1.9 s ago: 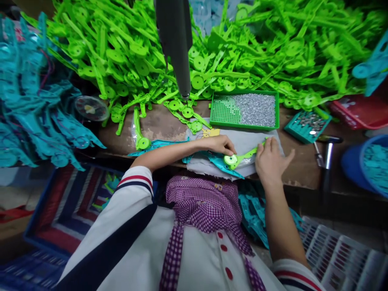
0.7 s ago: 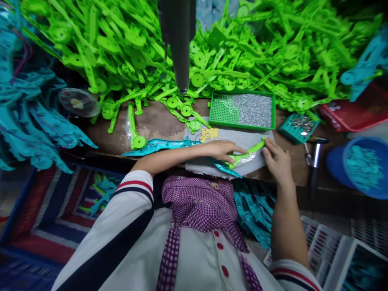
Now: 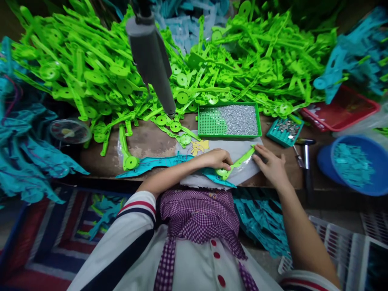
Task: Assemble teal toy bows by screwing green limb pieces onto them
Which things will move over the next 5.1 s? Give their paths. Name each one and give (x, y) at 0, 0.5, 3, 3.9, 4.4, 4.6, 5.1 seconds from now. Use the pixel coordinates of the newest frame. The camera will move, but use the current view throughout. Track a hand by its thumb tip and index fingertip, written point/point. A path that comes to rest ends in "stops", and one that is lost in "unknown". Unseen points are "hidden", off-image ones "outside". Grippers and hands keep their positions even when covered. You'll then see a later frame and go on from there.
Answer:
grey electric screwdriver: (152, 61) (152, 61) (201, 84) (246, 80) (244, 82) (267, 74) (332, 125)
right hand: (254, 155)/(253, 146) (251, 158)/(252, 147) (193, 98)/(223, 75) (244, 76)/(228, 88) (243, 79)/(225, 89) (272, 69)/(245, 82) (329, 122)/(297, 125)

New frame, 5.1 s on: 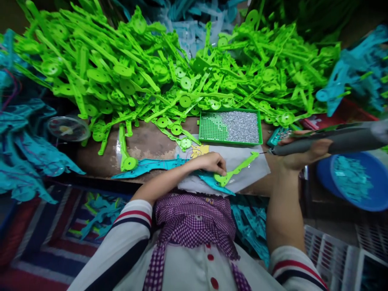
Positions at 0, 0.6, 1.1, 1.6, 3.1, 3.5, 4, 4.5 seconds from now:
grey electric screwdriver: (332, 141) (329, 137) (314, 133) (280, 95) hidden (319, 173) (311, 164) (285, 131)
right hand: (329, 137)/(297, 137) (323, 134)/(292, 135) (311, 130)/(286, 136) (293, 98)/(259, 105) unknown

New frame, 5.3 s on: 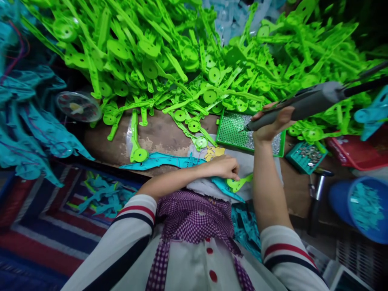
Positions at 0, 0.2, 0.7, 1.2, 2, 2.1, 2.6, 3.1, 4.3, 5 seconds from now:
grey electric screwdriver: (301, 105) (320, 106) (350, 237) (314, 228) (341, 137) (322, 133) (306, 93) stops
green bow limb piece: (246, 179) (248, 183) (255, 193) (257, 200) (256, 225) stops
teal toy bow body: (192, 162) (192, 162) (192, 162) (192, 162) (192, 162) (181, 163) (198, 163) (190, 164) (202, 167) (201, 163)
left hand: (238, 180)/(235, 177) (238, 180)/(235, 177) (238, 178)/(238, 177) (239, 180)/(238, 178) (230, 173)/(234, 169) (216, 176)/(220, 173) (196, 168)/(200, 165) (196, 155)/(199, 151) (209, 158)/(213, 151) (199, 165)/(197, 164)
right hand: (296, 106)/(270, 108) (326, 109)/(282, 105) (345, 259)/(283, 204) (296, 236)/(264, 199) (282, 154)/(268, 147) (277, 154)/(279, 147) (244, 166)/(257, 156) (196, 164)/(199, 164) (198, 185)/(198, 184) (212, 166)/(210, 163)

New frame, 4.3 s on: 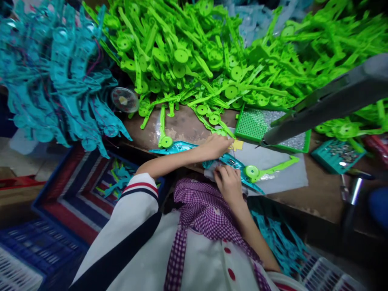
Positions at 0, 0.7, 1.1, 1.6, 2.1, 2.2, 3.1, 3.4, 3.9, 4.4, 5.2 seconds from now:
teal toy bow body: (220, 158) (219, 154) (216, 153) (215, 152) (215, 154) (214, 153) (214, 152) (216, 153) (216, 155) (217, 154) (220, 155)
left hand: (228, 148)/(232, 143) (217, 153)/(216, 154) (215, 154)/(213, 155) (224, 161)/(227, 146) (224, 157)/(225, 154) (222, 153)/(222, 153) (211, 158)/(210, 157) (217, 162)/(218, 160) (218, 149)/(219, 150) (216, 149)/(213, 150) (219, 151)/(218, 151)
right hand: (216, 171)/(215, 171) (231, 154)/(229, 151) (226, 146)/(224, 143) (223, 156)/(228, 152) (226, 158)/(222, 157) (225, 153)/(221, 153) (226, 144)/(221, 142) (208, 144)/(204, 147) (214, 132)/(211, 133) (221, 151)/(221, 152) (220, 159)/(222, 152)

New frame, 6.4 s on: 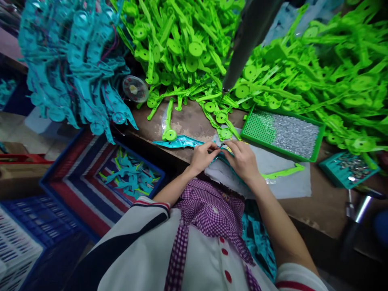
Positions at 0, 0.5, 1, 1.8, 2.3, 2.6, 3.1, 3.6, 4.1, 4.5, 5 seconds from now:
left hand: (220, 150)/(218, 150) (222, 153)/(221, 154) (222, 152)/(221, 152) (216, 163)/(220, 155) (217, 163)/(220, 157) (218, 160)/(221, 158) (216, 153)/(217, 152) (220, 156)/(219, 152) (220, 154)/(223, 148) stops
right hand: (224, 151)/(221, 144) (225, 147)/(224, 148) (224, 151)/(222, 150) (223, 150)/(221, 151) (221, 152)/(220, 151) (220, 150)/(222, 151) (220, 149)/(222, 152) (221, 150)/(222, 152) (230, 146)/(227, 143) (232, 146)/(230, 147) (222, 157)/(222, 160)

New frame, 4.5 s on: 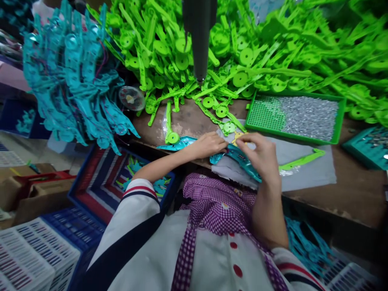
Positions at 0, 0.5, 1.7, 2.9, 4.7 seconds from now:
left hand: (227, 151)/(227, 147) (224, 150)/(228, 146) (223, 147)/(226, 142) (225, 164)/(229, 150) (229, 160)/(228, 148)
right hand: (235, 140)/(233, 141) (227, 153)/(228, 155) (227, 156)/(221, 148) (246, 170)/(236, 158) unknown

